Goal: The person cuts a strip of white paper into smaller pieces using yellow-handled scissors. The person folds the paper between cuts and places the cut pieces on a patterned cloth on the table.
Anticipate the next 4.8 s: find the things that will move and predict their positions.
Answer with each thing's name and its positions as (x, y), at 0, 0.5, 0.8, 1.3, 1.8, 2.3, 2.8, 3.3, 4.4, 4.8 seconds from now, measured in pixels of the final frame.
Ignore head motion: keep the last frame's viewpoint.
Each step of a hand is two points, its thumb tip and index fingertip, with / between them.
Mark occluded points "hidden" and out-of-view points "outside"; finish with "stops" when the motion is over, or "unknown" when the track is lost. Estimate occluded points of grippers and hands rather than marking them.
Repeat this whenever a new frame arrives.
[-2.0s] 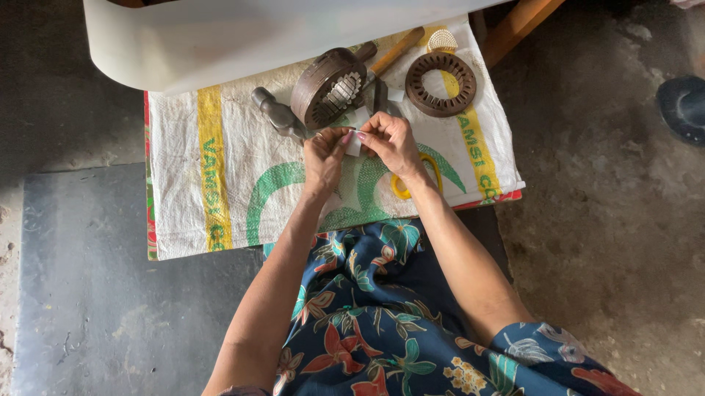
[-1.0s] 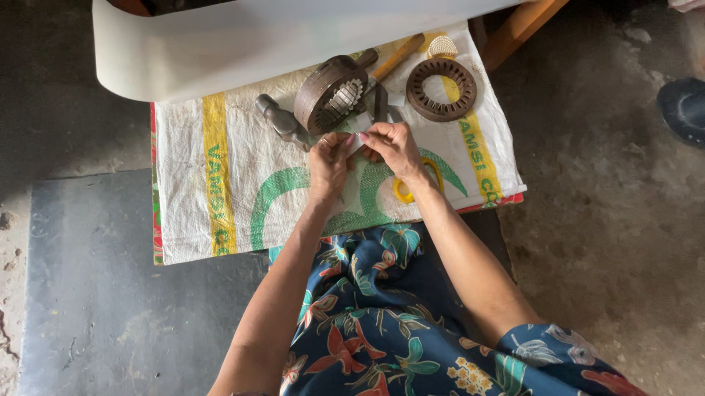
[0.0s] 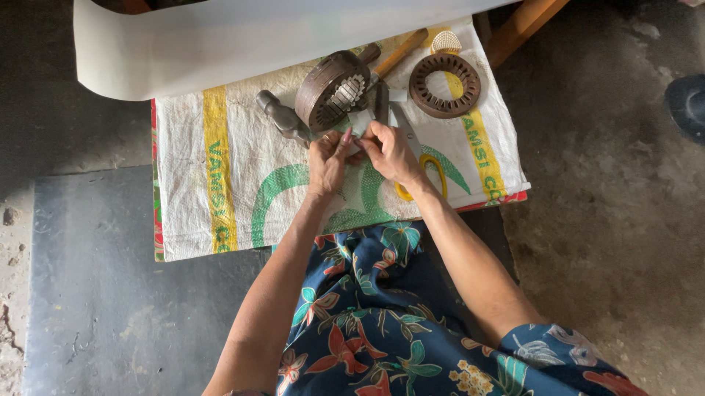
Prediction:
flat metal file: (381, 114) (381, 114) (381, 114) (381, 114) (381, 114) (381, 114) (381, 114) (381, 121) (392, 102) (381, 105)
left hand: (353, 133)/(356, 143) (352, 137)/(352, 140) (354, 135)/(353, 140) (354, 136)/(348, 140) (354, 135)/(348, 141) (350, 135)/(345, 142) (351, 136)/(345, 143) (364, 140)/(357, 138) (356, 170)/(358, 150) (356, 170)/(358, 147)
right hand: (361, 141)/(368, 144) (357, 140)/(362, 141) (357, 143)/(364, 145) (357, 144)/(366, 146) (356, 146)/(366, 148) (356, 148)/(362, 147) (357, 151)/(362, 150) (382, 142)/(394, 134) (372, 131)/(376, 126) (360, 137)/(374, 131)

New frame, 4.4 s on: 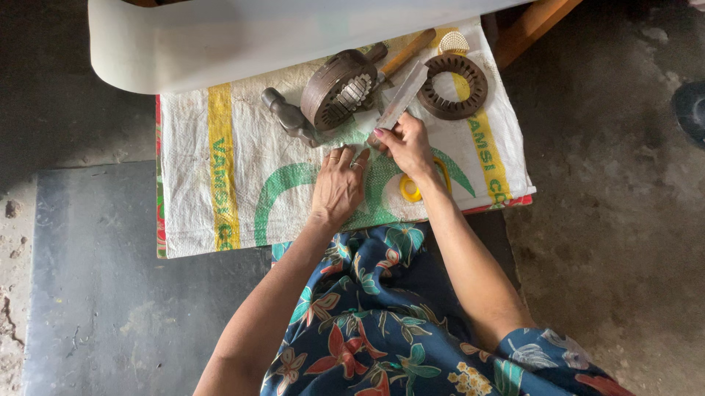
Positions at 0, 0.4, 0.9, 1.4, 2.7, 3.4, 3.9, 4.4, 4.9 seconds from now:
flat metal file: (399, 103) (388, 106) (382, 106) (382, 105) (385, 101) (387, 99) (381, 117) (379, 130) (371, 139)
left hand: (361, 170)/(363, 150) (361, 171)/(363, 148) (364, 169)/(365, 154) (364, 171)/(364, 154) (363, 169)/(363, 157) (364, 167)/(364, 156) (359, 167)/(351, 129) (362, 171)/(349, 113) (366, 167)/(346, 114)
right hand: (378, 132)/(382, 127) (366, 137)/(380, 132) (366, 138)/(372, 125) (366, 137)/(372, 128) (364, 130)/(370, 123) (363, 128)/(369, 119) (365, 137)/(365, 131) (372, 142)/(367, 139) (381, 143)/(366, 145)

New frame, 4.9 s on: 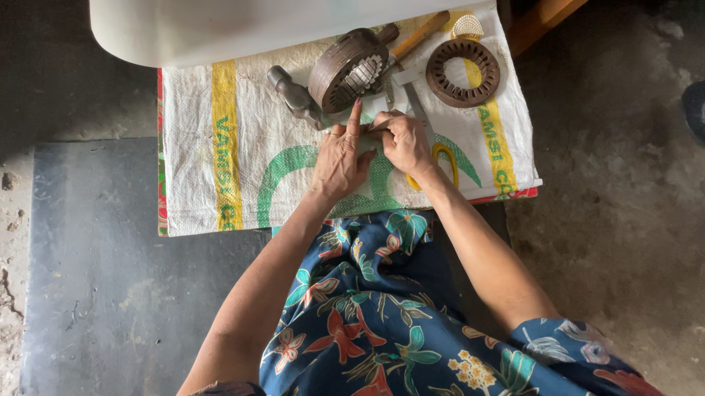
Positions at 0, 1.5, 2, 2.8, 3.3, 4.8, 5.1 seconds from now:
flat metal file: (377, 125) (409, 92) (407, 92) (409, 92) (388, 95) (384, 90) (384, 89)
left hand: (370, 155)/(352, 98) (365, 154)/(355, 135) (348, 148)/(355, 136) (345, 146)/(346, 120) (365, 165)/(362, 146) (370, 165)/(367, 147) (372, 163)/(369, 141)
right hand: (386, 131)/(371, 132) (379, 117)/(380, 111) (377, 119)/(377, 113) (378, 119)/(379, 111) (369, 131)/(377, 126) (367, 122)/(381, 119) (367, 121)/(380, 118)

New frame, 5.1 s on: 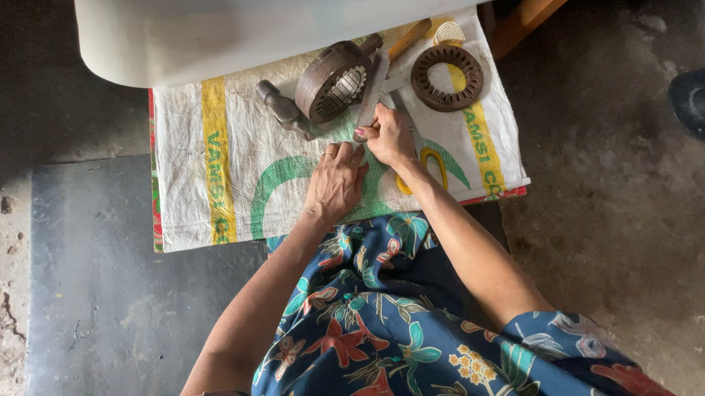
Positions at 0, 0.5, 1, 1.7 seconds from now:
flat metal file: (372, 96) (372, 92) (374, 89) (377, 114)
left hand: (364, 170)/(360, 148) (362, 169)/(357, 148) (362, 167)/(357, 147) (346, 166)/(327, 111)

